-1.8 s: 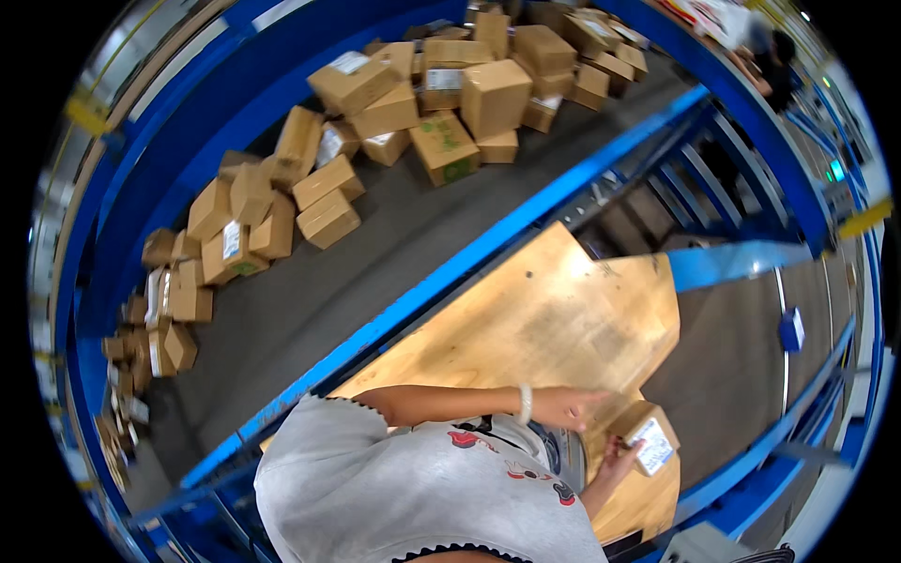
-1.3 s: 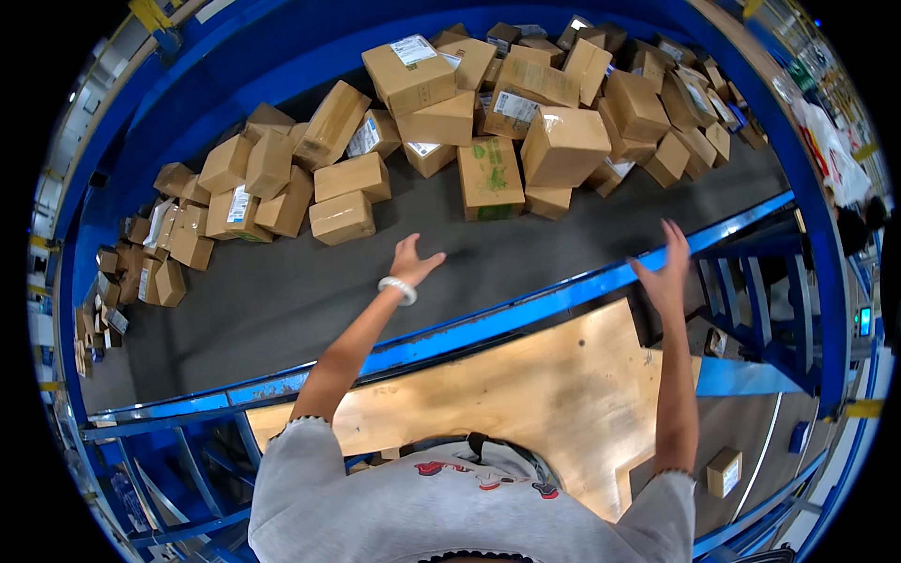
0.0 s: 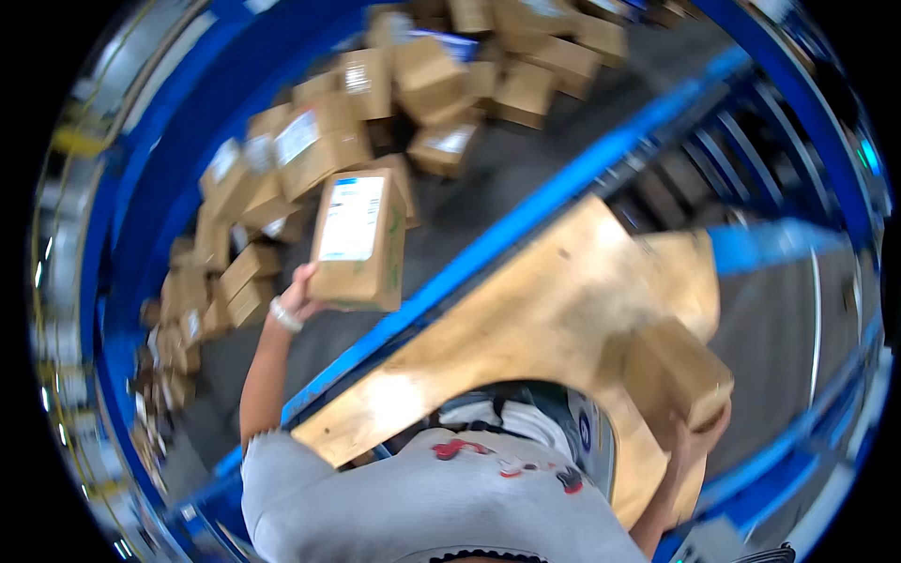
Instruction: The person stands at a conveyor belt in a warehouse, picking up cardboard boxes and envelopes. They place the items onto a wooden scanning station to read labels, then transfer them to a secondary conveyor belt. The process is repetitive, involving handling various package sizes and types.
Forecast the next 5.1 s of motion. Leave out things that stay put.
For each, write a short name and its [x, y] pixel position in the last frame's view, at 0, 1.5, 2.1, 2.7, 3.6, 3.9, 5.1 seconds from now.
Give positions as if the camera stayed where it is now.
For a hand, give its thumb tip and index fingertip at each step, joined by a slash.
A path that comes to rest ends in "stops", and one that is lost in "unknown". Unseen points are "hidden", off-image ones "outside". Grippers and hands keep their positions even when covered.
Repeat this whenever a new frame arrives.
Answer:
tall taped cardboard box: [676, 377] [808, 306] [808, 306] [808, 306] hidden hidden hidden
cardboard box with green print: [359, 236] [732, 191] [765, 303] [810, 203] stops
cardboard box with Chinese lettering: [524, 96] [524, 96] [524, 96] [524, 96] [612, 5] outside [859, 191]
plain cardboard box with label: hidden [523, 55] [523, 55] [523, 55] [567, 48] [653, 33] [784, 146]
left hand: [308, 266]/[337, 254] [665, 227]/[702, 186] [723, 289]/[755, 266] [492, 87]/[482, 109] [545, 71]/[536, 78] [620, 49]/[606, 39] [766, 133]/[766, 113]
right hand: [675, 408]/[725, 390] [769, 319]/[755, 315] [757, 321]/[745, 316] [633, 64]/[630, 74] [599, 33]/[595, 35] [720, 57]/[712, 57] [811, 239]/[804, 253]

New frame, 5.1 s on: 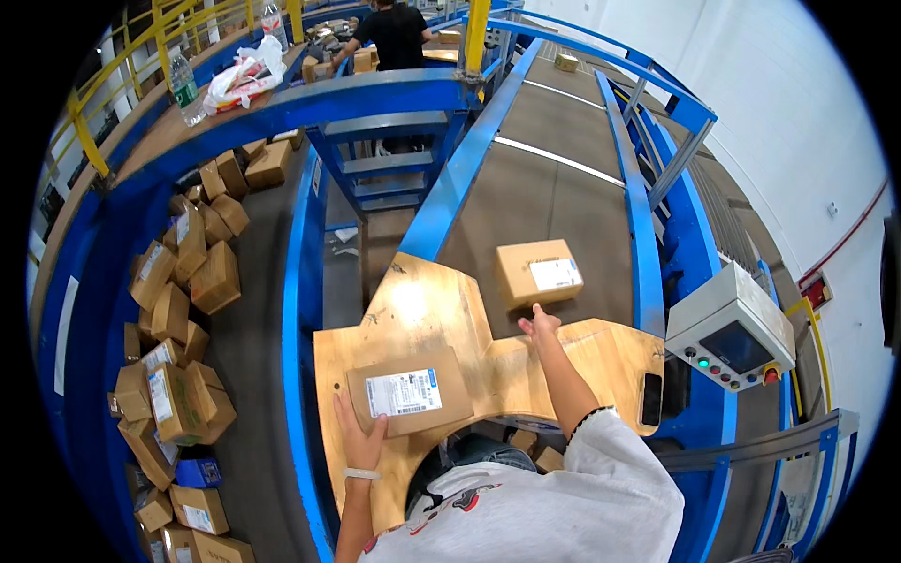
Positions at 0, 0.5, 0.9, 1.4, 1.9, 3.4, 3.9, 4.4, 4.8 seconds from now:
plain cardboard box with label: [408, 393] [519, 376] [518, 280] [507, 181] [507, 181] hidden hidden hidden hidden
cardboard box with Chinese lettering: hidden hidden [169, 266] [169, 266] [180, 249] [391, 146] [435, 152] [480, 118] [480, 118]
flat box with green print and red stamp: [214, 277] [214, 277] [214, 277] [214, 277] [201, 283] [339, 148] [371, 147] [381, 148] [447, 164]
left hand: [383, 419]/[348, 391] [475, 418]/[470, 393] [199, 347]/[248, 316] [183, 291]/[193, 260] [197, 306]/[186, 308] [338, 188]/[345, 174] [357, 187]/[344, 169] [372, 175]/[358, 171] [431, 178]/[431, 173]
right hand: [530, 311]/[541, 319] [512, 406]/[515, 405] [515, 276]/[510, 288] [269, 265]/[276, 272] [188, 258]/[196, 262] [428, 182]/[438, 184] [453, 188]/[452, 203] [459, 183]/[454, 190] [453, 179]/[452, 191]

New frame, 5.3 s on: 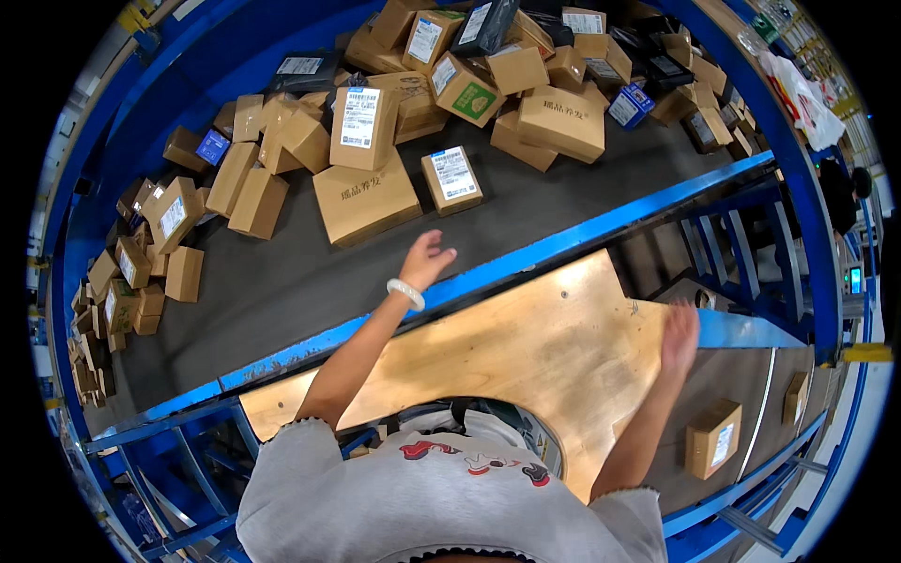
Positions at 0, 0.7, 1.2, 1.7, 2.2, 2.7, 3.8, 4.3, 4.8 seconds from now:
cardboard box with Chinese lettering: [562, 122] [624, 112] [788, 362] [733, 424] [788, 397] [788, 397] hidden hidden hidden
small box with large white label: [450, 179] [454, 168] [730, 256] [745, 321] [751, 315] [746, 384] [822, 281] stops
flat taped box with red stamp: hidden [675, 113] [675, 113] [675, 113] [675, 113] [675, 113] [681, 109] [779, 215] [793, 273]
taped cardboard box with end label: hidden [716, 146] [716, 146] [716, 146] [716, 146] [716, 146] [709, 154] [779, 335] [807, 370]
left hand: [457, 255]/[442, 235] [455, 198]/[413, 173] [667, 254]/[693, 211] [689, 320]/[719, 299] [718, 303]/[725, 282] [729, 375]/[737, 370] [681, 131]/[660, 106] [764, 187]/[751, 180] [777, 263]/[774, 248]
right hand: [687, 303]/[675, 299] [631, 138]/[619, 142] [738, 395]/[764, 397] [688, 434]/[672, 461] [732, 394]/[726, 395] [724, 400]/[710, 402] [715, 161]/[723, 158] [775, 343]/[765, 351] [783, 374]/[774, 375]

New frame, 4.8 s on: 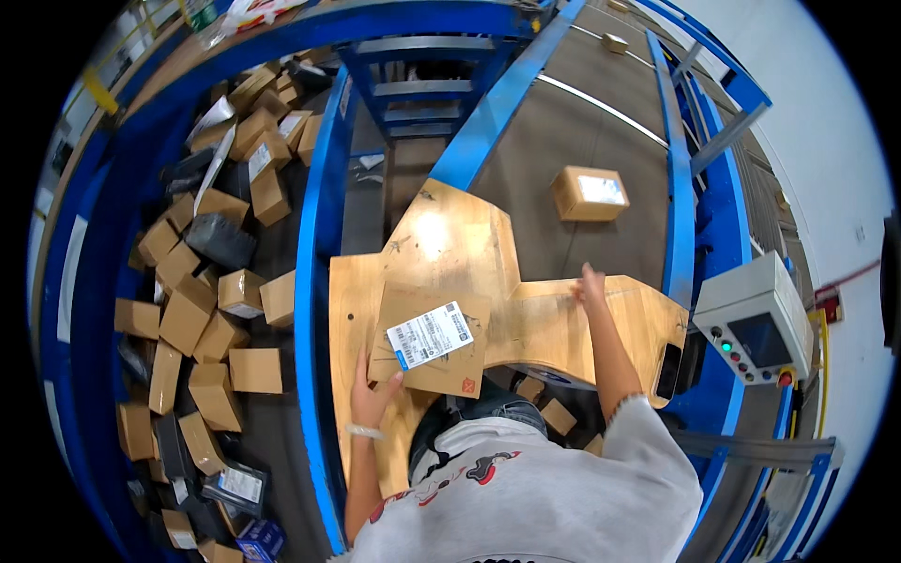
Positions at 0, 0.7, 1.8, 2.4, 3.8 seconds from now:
flat taped box with red stamp: [429, 341] [552, 232] [415, 39] [415, 39] hidden
dark gray plastic-wrapped parcel: [221, 241] [221, 241] [354, 152] [511, 169] [545, 23]
small labeled cardboard box: [242, 293] [242, 293] [258, 245] [390, 199] [544, 106]
left hand: [407, 373]/[374, 343] [327, 362]/[313, 348] [235, 255]/[222, 256] [365, 194]/[348, 183] [276, 266]/[267, 255]
right hand: [587, 268]/[581, 279] [552, 226]/[552, 227] [369, 138]/[376, 118] [509, 181]/[542, 193] [518, 109]/[516, 115]

